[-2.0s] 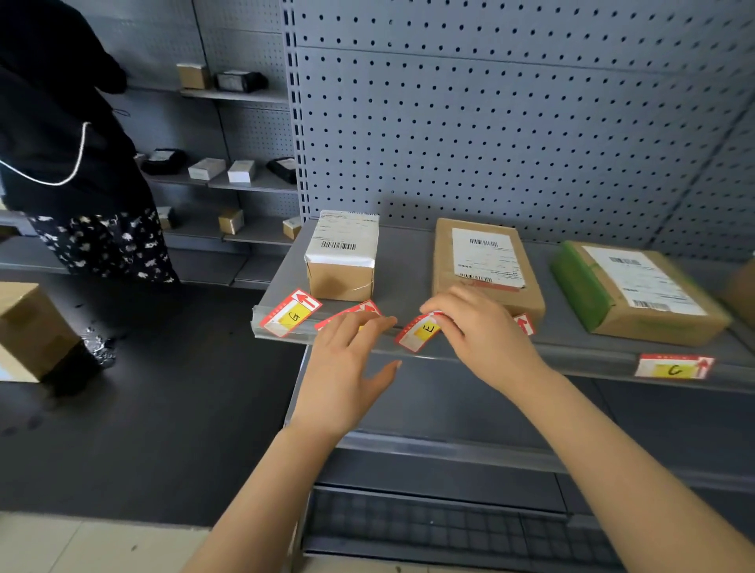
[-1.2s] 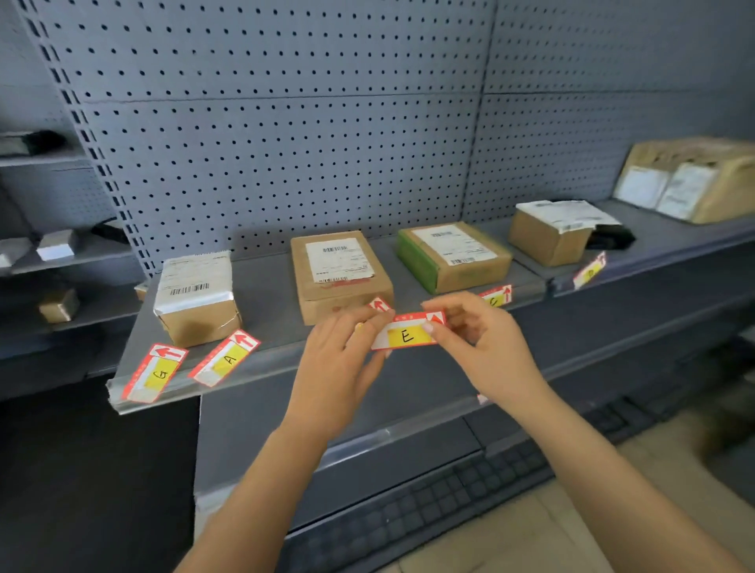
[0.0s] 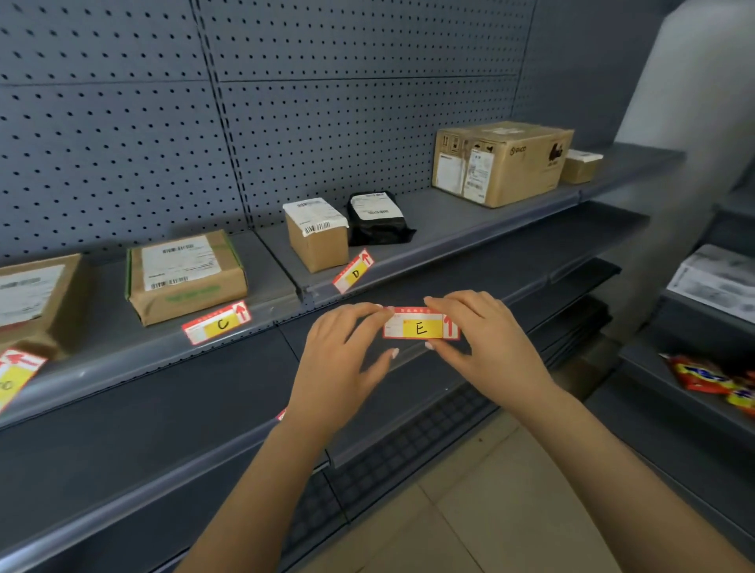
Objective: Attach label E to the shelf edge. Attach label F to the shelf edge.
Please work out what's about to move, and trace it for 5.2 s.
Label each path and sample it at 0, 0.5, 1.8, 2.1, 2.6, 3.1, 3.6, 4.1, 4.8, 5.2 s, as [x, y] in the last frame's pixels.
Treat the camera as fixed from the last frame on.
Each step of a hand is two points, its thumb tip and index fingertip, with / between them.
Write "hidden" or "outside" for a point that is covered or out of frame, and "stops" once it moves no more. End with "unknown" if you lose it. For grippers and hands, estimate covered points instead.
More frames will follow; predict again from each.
red and yellow label E: [420, 324] [436, 259] [420, 238] [418, 241] [419, 252] stops
left hand: [391, 349]/[387, 311] [408, 277]/[403, 254] [394, 273]/[394, 255] [390, 276]/[393, 254] [397, 280]/[394, 257] [419, 274]/[404, 259] [365, 353]/[340, 339] [266, 447]/[238, 423] [290, 413]/[277, 395] [289, 436]/[276, 417]
right hand: [432, 344]/[428, 301] [445, 273]/[441, 245] [436, 236]/[421, 222] [434, 240]/[420, 227] [429, 241]/[424, 240] [429, 262]/[421, 252] [379, 330]/[366, 317] [296, 414]/[275, 395] [319, 384]/[303, 369] [317, 397]/[305, 397]

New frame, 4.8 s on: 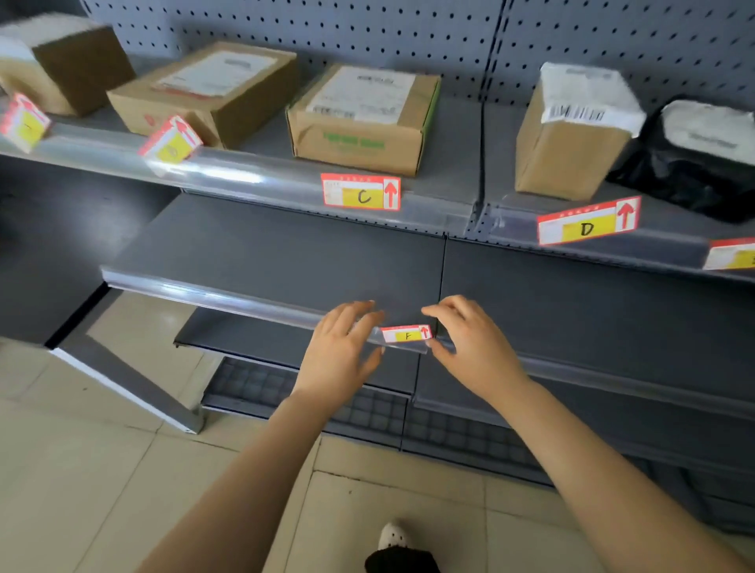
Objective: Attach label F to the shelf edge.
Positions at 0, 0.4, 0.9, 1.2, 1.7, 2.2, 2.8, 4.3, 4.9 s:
red and yellow label F: [406, 334] [402, 336] [420, 322] [500, 380] outside outside outside outside outside
left hand: [380, 346]/[380, 317] [377, 360]/[377, 333] [389, 348]/[400, 302] [474, 384]/[489, 344] outside outside outside outside outside
right hand: [431, 339]/[426, 309] [429, 343]/[417, 334] [444, 323]/[434, 315] [543, 388]/[528, 371] outside outside outside outside outside

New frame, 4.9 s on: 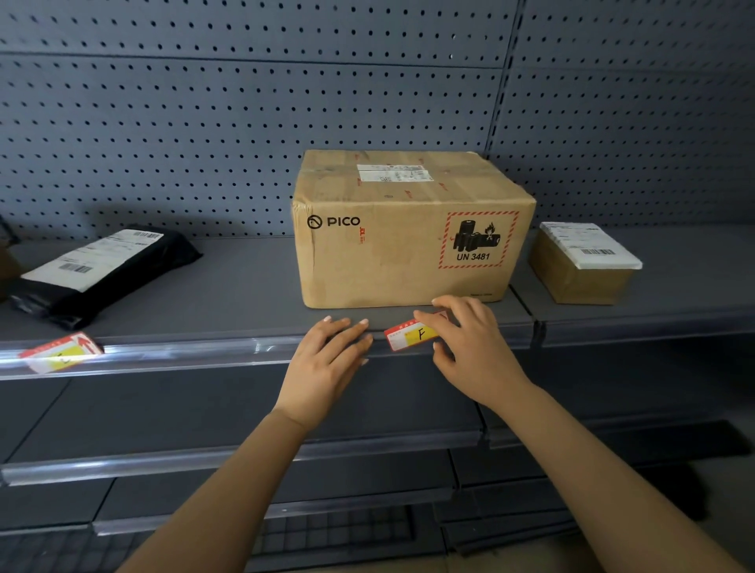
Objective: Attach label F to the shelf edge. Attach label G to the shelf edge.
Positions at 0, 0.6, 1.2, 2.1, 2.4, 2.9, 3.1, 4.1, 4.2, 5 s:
left hand: [359, 353]/[364, 332] [325, 406]/[312, 367] outside unknown
right hand: [440, 345]/[422, 312] [373, 390]/[359, 352] outside outside outside outside outside outside outside outside

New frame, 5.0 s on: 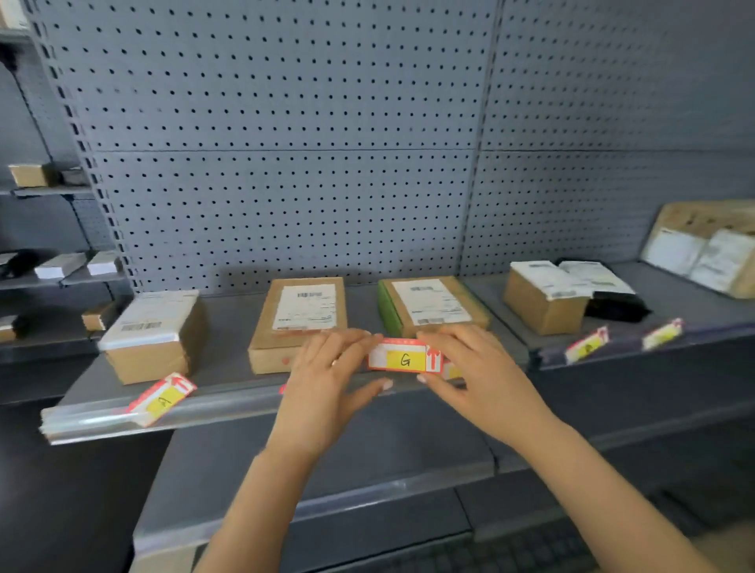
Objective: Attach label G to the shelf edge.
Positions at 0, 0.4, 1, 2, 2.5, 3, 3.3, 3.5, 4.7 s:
red and yellow label G: [405, 357] [685, 381] outside outside outside outside outside outside outside
left hand: [389, 380]/[378, 341] [655, 403]/[644, 357] outside outside outside outside outside outside outside
right hand: [424, 376]/[417, 335] [696, 408]/[691, 366] outside outside outside outside outside outside outside

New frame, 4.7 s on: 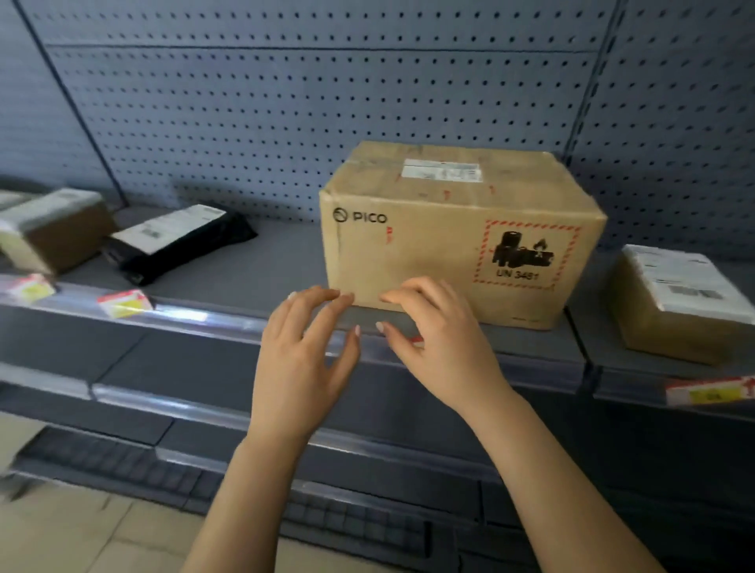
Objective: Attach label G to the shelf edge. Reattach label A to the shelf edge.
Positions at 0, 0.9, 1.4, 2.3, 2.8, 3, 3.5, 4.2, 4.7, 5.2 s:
left hand: [353, 326]/[346, 297] outside outside outside outside outside outside outside outside outside
right hand: [386, 324]/[387, 298] outside outside outside outside outside outside outside outside outside

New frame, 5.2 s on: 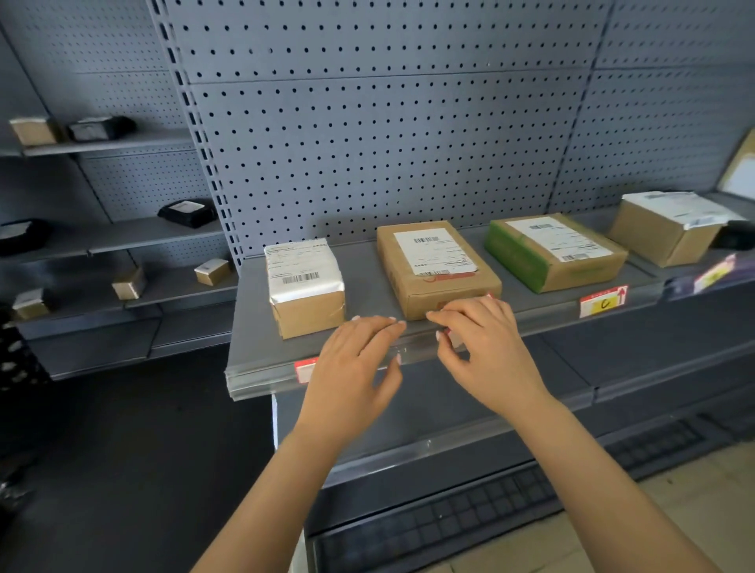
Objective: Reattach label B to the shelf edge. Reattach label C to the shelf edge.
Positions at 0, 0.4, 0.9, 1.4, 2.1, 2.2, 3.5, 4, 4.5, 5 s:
red and yellow label B: [452, 337] [465, 324] [479, 328] [478, 332] [489, 330] stops
red and yellow label C: [603, 301] [603, 301] [603, 301] [603, 301] [603, 301] [603, 301] [608, 300] [609, 300] [606, 304] [625, 301]
left hand: [394, 357]/[400, 326] [461, 335]/[458, 310] [476, 335]/[476, 316] [463, 341]/[470, 321] [489, 366]/[495, 336] [509, 372]/[507, 344] [601, 306]/[600, 287] [591, 312]/[594, 292] [586, 315]/[587, 297] [619, 324]/[614, 301]
right hand: [441, 334]/[430, 316] [490, 313]/[477, 296] [499, 320]/[491, 315] [502, 324]/[495, 321] [544, 348]/[530, 330] [553, 356]/[539, 334] [632, 298]/[622, 286] [630, 294]/[623, 286] [622, 300]/[617, 292] [663, 314]/[654, 295]

